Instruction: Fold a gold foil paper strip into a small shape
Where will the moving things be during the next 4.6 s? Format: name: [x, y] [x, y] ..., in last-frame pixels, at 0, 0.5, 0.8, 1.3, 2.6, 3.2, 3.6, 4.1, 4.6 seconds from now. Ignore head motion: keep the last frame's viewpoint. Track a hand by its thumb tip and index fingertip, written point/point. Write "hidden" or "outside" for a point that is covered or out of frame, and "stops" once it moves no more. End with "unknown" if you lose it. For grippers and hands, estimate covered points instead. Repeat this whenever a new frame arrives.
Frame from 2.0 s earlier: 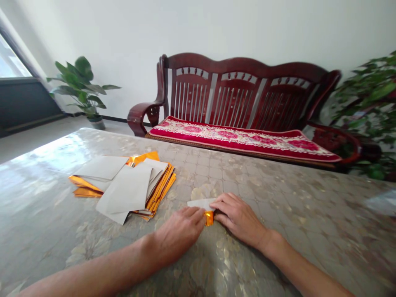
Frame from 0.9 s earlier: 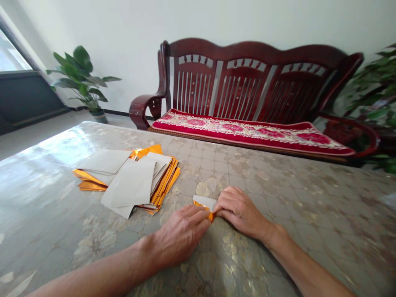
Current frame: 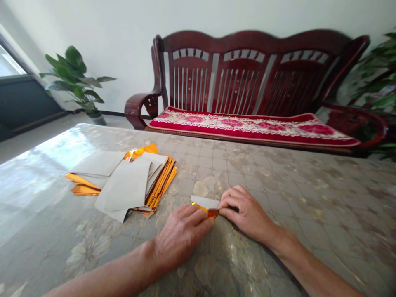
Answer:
left hand: [210, 229]/[215, 222] [211, 223]/[212, 228] [210, 221]/[214, 224] [212, 228]/[213, 220] [207, 231]/[213, 223] [206, 231]/[213, 227] [207, 229]/[214, 223] [202, 223]/[207, 224] [199, 217]/[205, 217]
right hand: [220, 208]/[221, 212] [219, 207]/[222, 212] [219, 209]/[222, 212] [219, 206]/[223, 211] [221, 205]/[224, 210] [229, 202]/[226, 205] [228, 206]/[226, 208] [221, 209]/[222, 208] [211, 220]/[210, 207]

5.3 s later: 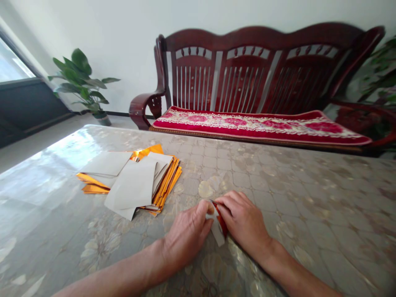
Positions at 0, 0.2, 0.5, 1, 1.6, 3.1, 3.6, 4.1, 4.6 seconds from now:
left hand: [208, 220]/[213, 216] [202, 208]/[203, 203] [203, 204]/[203, 201] [199, 206]/[201, 210] [198, 204]/[198, 208] [208, 222]/[209, 224] [217, 233]/[212, 219] [216, 227]/[215, 216] [217, 225]/[217, 209]
right hand: [219, 204]/[215, 205] [220, 205]/[215, 206] [222, 206]/[217, 208] [222, 211]/[217, 215] [219, 216]/[213, 218] [217, 214]/[216, 218] [228, 221]/[216, 220] [221, 218]/[216, 216] [221, 225]/[215, 223]

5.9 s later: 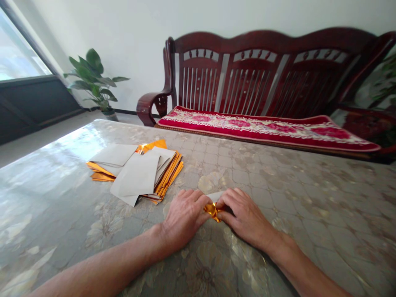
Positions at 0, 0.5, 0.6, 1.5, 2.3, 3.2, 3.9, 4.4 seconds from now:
left hand: [213, 212]/[208, 208] [212, 207]/[206, 208] [211, 205]/[204, 209] [213, 208]/[201, 207] [205, 205]/[200, 204] [213, 231]/[220, 221] [215, 225]/[215, 224] [212, 211]/[212, 215]
right hand: [217, 212]/[220, 211] [217, 212]/[220, 211] [217, 212]/[219, 210] [212, 213]/[219, 209] [214, 214]/[219, 208] [220, 206]/[218, 207] [222, 203]/[223, 195] [223, 202]/[226, 204]

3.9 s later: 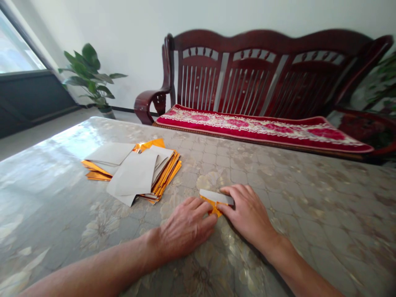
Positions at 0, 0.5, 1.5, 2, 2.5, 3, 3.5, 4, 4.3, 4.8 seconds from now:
folded gold foil paper: [215, 202] [216, 212] [214, 210] stops
left hand: [213, 225]/[213, 224] [210, 211]/[210, 215] [206, 206]/[203, 205] [206, 209]/[202, 209] [203, 204]/[200, 204] [211, 203]/[204, 202] [211, 202]/[206, 203] [210, 201]/[206, 202] [208, 204]/[204, 205] [205, 210]/[204, 208]
right hand: [220, 203]/[221, 195] [221, 201]/[224, 203] [220, 204]/[222, 207] [224, 208]/[219, 207] [230, 201]/[227, 205] [229, 201]/[231, 205] [227, 201]/[225, 204] [219, 201]/[217, 203] [220, 202]/[221, 208] [222, 208]/[218, 206]

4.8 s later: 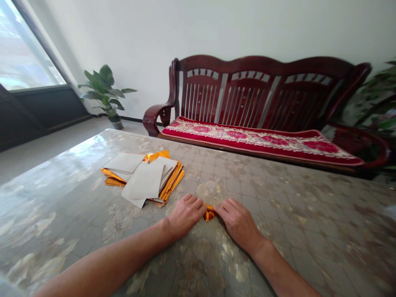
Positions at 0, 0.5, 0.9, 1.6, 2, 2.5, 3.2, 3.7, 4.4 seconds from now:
folded gold foil paper: [210, 212] [211, 212] [213, 212] [209, 213] [208, 212] [207, 204] [221, 210] [218, 222] [214, 216]
left hand: [203, 213]/[202, 212] [209, 215]/[203, 215] [209, 217]/[204, 211] [209, 216]/[204, 204] [208, 213]/[204, 212] [204, 208]/[204, 214] [210, 217]/[216, 225] [215, 203]/[208, 209] [211, 206]/[207, 207]
right hand: [217, 212]/[214, 210] [225, 217]/[218, 218] [229, 214]/[224, 220] [220, 210]/[223, 213] [220, 209]/[218, 209] [228, 199]/[225, 199] [221, 201]/[221, 211] [214, 207]/[217, 222] [215, 208]/[216, 214]

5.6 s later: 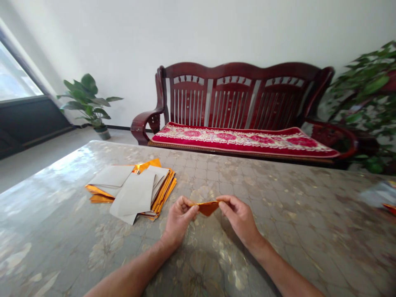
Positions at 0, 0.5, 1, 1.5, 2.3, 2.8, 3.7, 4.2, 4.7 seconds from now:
folded gold foil paper: [207, 207] [208, 209] [207, 212] [208, 216] [207, 220] [209, 220] [206, 213] [206, 215] [206, 217]
left hand: [200, 205]/[193, 209] [199, 204]/[192, 207] [196, 208]/[195, 209] [199, 212]/[200, 216] [199, 215]/[197, 220] [200, 220]/[206, 224] [199, 214]/[204, 215] [201, 218]/[204, 218] [203, 220]/[207, 220]
right hand: [221, 202]/[216, 200] [221, 202]/[217, 201] [218, 211]/[214, 211] [218, 214]/[214, 216] [218, 221]/[212, 223] [220, 220]/[214, 224] [218, 218]/[209, 219] [215, 218]/[206, 220] [215, 222]/[207, 221]

